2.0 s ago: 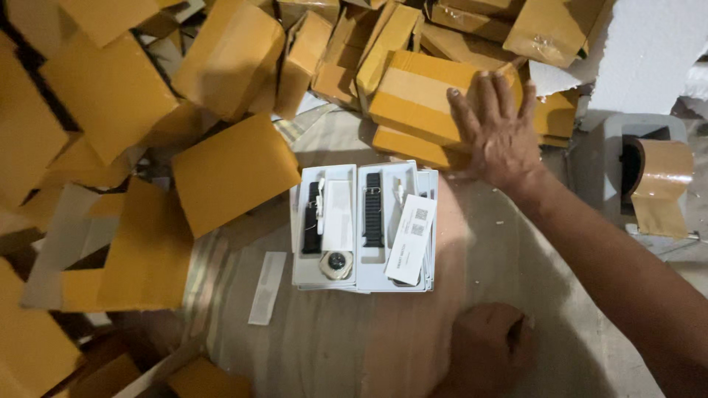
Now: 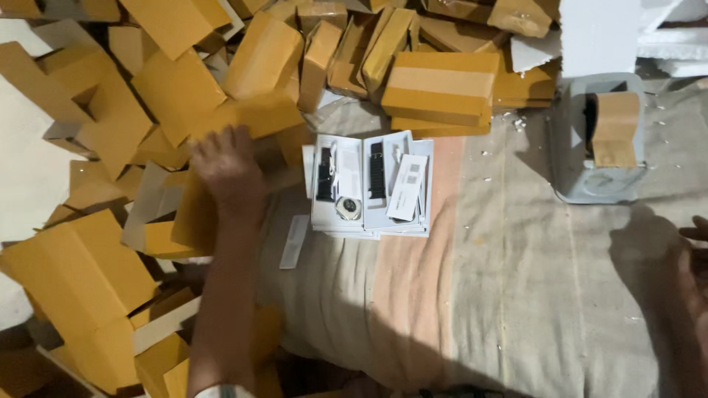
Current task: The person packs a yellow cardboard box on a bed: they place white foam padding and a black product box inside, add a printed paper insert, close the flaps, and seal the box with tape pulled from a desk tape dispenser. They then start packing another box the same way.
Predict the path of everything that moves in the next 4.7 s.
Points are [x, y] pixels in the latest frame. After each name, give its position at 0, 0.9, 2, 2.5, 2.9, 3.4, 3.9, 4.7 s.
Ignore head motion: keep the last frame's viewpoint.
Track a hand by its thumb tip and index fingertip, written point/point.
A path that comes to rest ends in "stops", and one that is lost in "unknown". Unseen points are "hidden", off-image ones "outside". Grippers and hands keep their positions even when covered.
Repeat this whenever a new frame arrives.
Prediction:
yellow cardboard box with flaps: [243, 160] [649, 299] [612, 276] [608, 279] [610, 284] [564, 242] [555, 215] [593, 303]
left hand: [246, 138]/[240, 122] [580, 239]/[585, 228] [521, 249]/[536, 224] [527, 274]/[528, 217] [548, 265]/[518, 214] [482, 265]/[522, 258] [535, 251]/[494, 175] [539, 280]/[491, 220]

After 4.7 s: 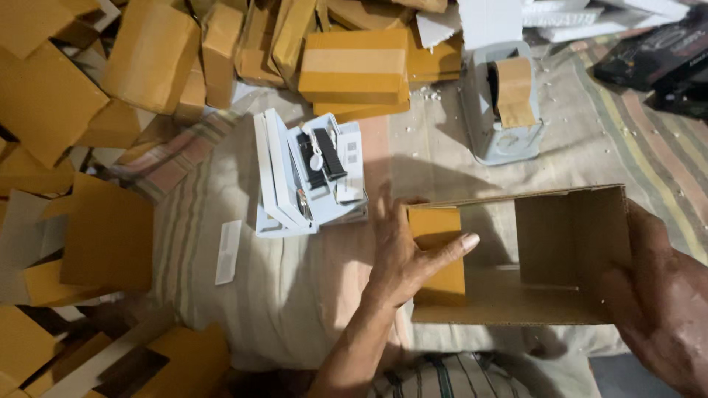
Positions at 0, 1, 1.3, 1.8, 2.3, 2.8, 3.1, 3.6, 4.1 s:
yellow cardboard box with flaps: [518, 256] [488, 253] [490, 251] [484, 249] [482, 255] [475, 243] [471, 232] [432, 222] [476, 244]
left hand: [470, 246]/[421, 196] [457, 222]/[407, 189] [461, 242]/[403, 202] [409, 223]/[425, 195] [395, 229]/[413, 221] [390, 211]/[414, 198] [398, 200]/[421, 192] [408, 190]/[433, 186] [384, 209]/[409, 201]
right hand: [605, 272]/[621, 207] [565, 258]/[565, 211] [567, 255]/[565, 212] [561, 249]/[559, 205] [565, 235]/[556, 201] [608, 38]/[599, 28] outside outside [671, 25]/outside

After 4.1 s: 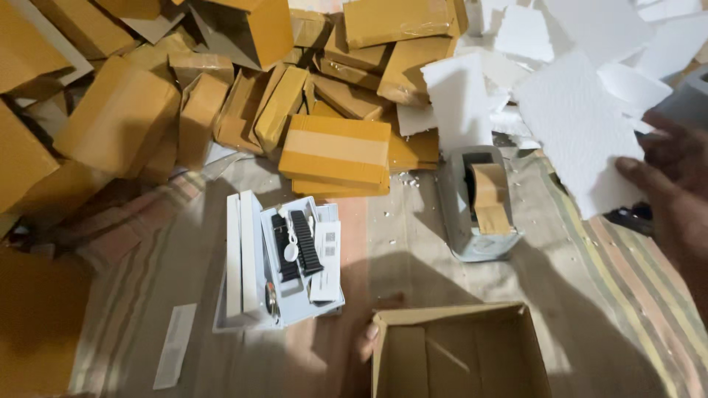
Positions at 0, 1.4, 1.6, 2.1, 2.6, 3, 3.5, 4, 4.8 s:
yellow cardboard box with flaps: [456, 354] [472, 366] [446, 369] [442, 369] [464, 376] [458, 363] [453, 371] [447, 384] [462, 349]
white foam piece with ragged corner: [580, 135] [543, 190] stops
rectangular white foam sheet: [597, 24] [607, 290] [566, 366] [536, 352] [471, 352] [464, 360] [455, 371] [439, 380] [451, 351]
left hand: [361, 307]/[386, 295] [385, 327]/[406, 313] [391, 327]/[409, 311] [387, 329]/[405, 315] [398, 338]/[388, 304] outside/[527, 326] [488, 377]/[486, 365] [462, 396]/[476, 373] [470, 360]/[498, 357]
right hand: [627, 164]/[656, 126] [601, 198]/[599, 172] [547, 246]/[541, 217] [550, 352]/[540, 323] [536, 363]/[519, 336] [534, 357]/[534, 297] [532, 356]/[555, 367] [526, 376]/[550, 393] [541, 362]/[557, 374]

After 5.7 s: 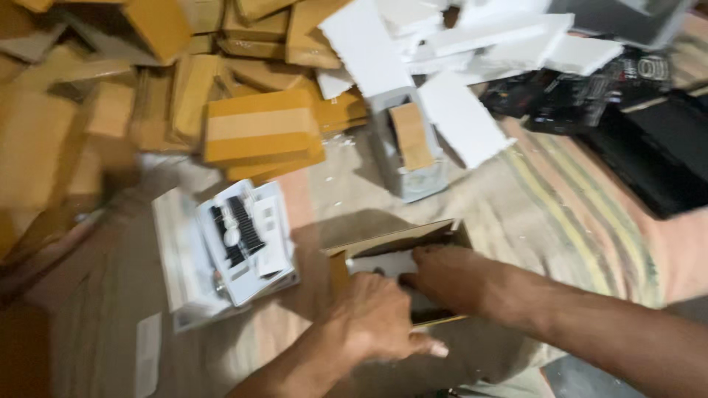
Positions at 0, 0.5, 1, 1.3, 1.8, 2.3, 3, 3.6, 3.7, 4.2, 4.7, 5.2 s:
yellow cardboard box with flaps: [400, 274] [406, 276] [397, 264] [384, 262] [384, 262] [384, 262] [384, 262] [384, 262] [384, 262] [410, 265] [416, 296] [400, 270]
rectangular white foam sheet: [389, 274] [389, 275] [403, 260] [403, 260] [403, 260] [403, 260] [403, 260] [403, 260] [403, 260] [403, 260] [403, 260] hidden
black smartwatch product box: [597, 91] [597, 91] [609, 81] [605, 82] outside [390, 254] [414, 330] [437, 325] [462, 317] [534, 217] [470, 287] [392, 272]
left hand: [444, 351]/[384, 324] [434, 347]/[385, 313] [323, 317]/[307, 293] [323, 311]/[318, 290] [316, 321]/[308, 307] [422, 306]/[414, 265] [359, 343]/[393, 322] [376, 338]/[401, 348] [384, 336]/[403, 345] [380, 315]/[362, 289] [391, 358]/[383, 359] [374, 320]/[345, 285]
right hand: [432, 291]/[418, 283] [425, 288]/[419, 283] [579, 114]/[612, 112] [581, 101]/[600, 95] [698, 135]/outside [467, 347]/[468, 313] [475, 326]/[455, 322] [493, 325]/[479, 309] [495, 326]/[489, 299] [524, 309]/[512, 263] [501, 317]/[466, 288] [421, 301]/[390, 283]

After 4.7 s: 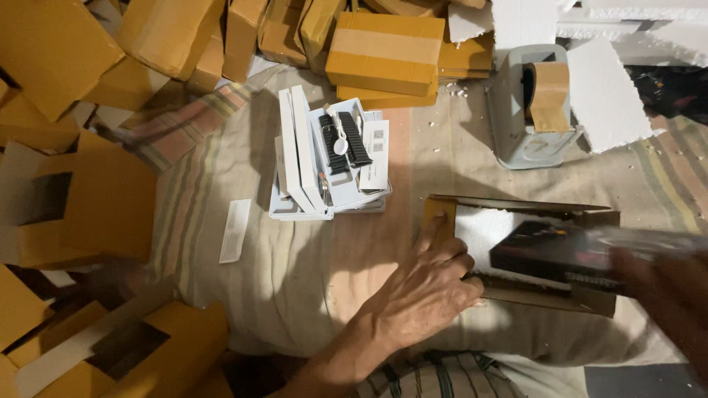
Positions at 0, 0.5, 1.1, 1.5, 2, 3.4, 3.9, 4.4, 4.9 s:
yellow cardboard box with flaps: [520, 252] [510, 223] [504, 244] [495, 233] [483, 231] [527, 232] [544, 229] [531, 228] [523, 231]
black smartwatch product box: [592, 256] [519, 217] [533, 244] [533, 239] [524, 237] [536, 235] [591, 219] stops
left hand: [476, 300]/[466, 299] [468, 261]/[446, 222] [534, 305]/[586, 183] [513, 228]/[538, 191] [478, 257]/[524, 205] [513, 236]/[539, 241] [447, 260]/[422, 208] [496, 280]/[485, 250] [474, 277]/[483, 258]
right hand: [609, 297]/[581, 258] [532, 255]/[510, 228] [600, 242]/[589, 215] [576, 231]/[563, 205] [564, 228]/[563, 214] [618, 222]/[614, 202] outside/[700, 243] [627, 283]/[626, 240] [580, 288]/[593, 265]

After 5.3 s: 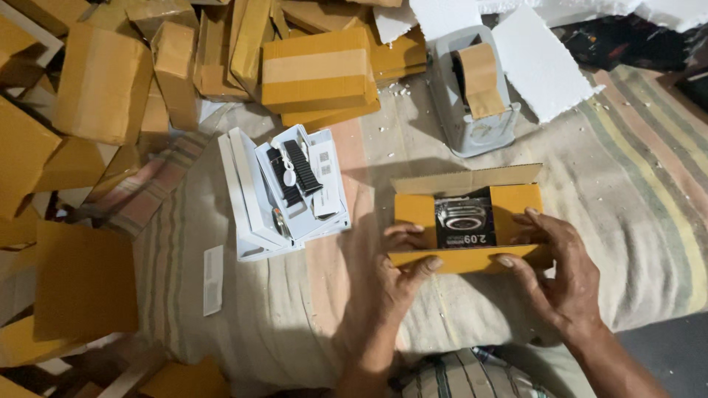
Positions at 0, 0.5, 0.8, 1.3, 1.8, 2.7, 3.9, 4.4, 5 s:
left hand: [437, 265]/[428, 249] [421, 240]/[382, 202] [419, 240]/[384, 201] [389, 252]/[364, 214] [363, 238]/[380, 205] [386, 210]/[381, 192] [435, 194]/[421, 202] [432, 214]/[419, 186] [435, 203]/[419, 193]
right hand: [505, 259]/[535, 215] [517, 231]/[549, 183] [496, 211]/[501, 168] [420, 237]/[430, 183] [402, 224]/[418, 177] [397, 221]/[404, 188] [469, 201]/[482, 186] [477, 203]/[494, 164] [485, 201]/[506, 161]

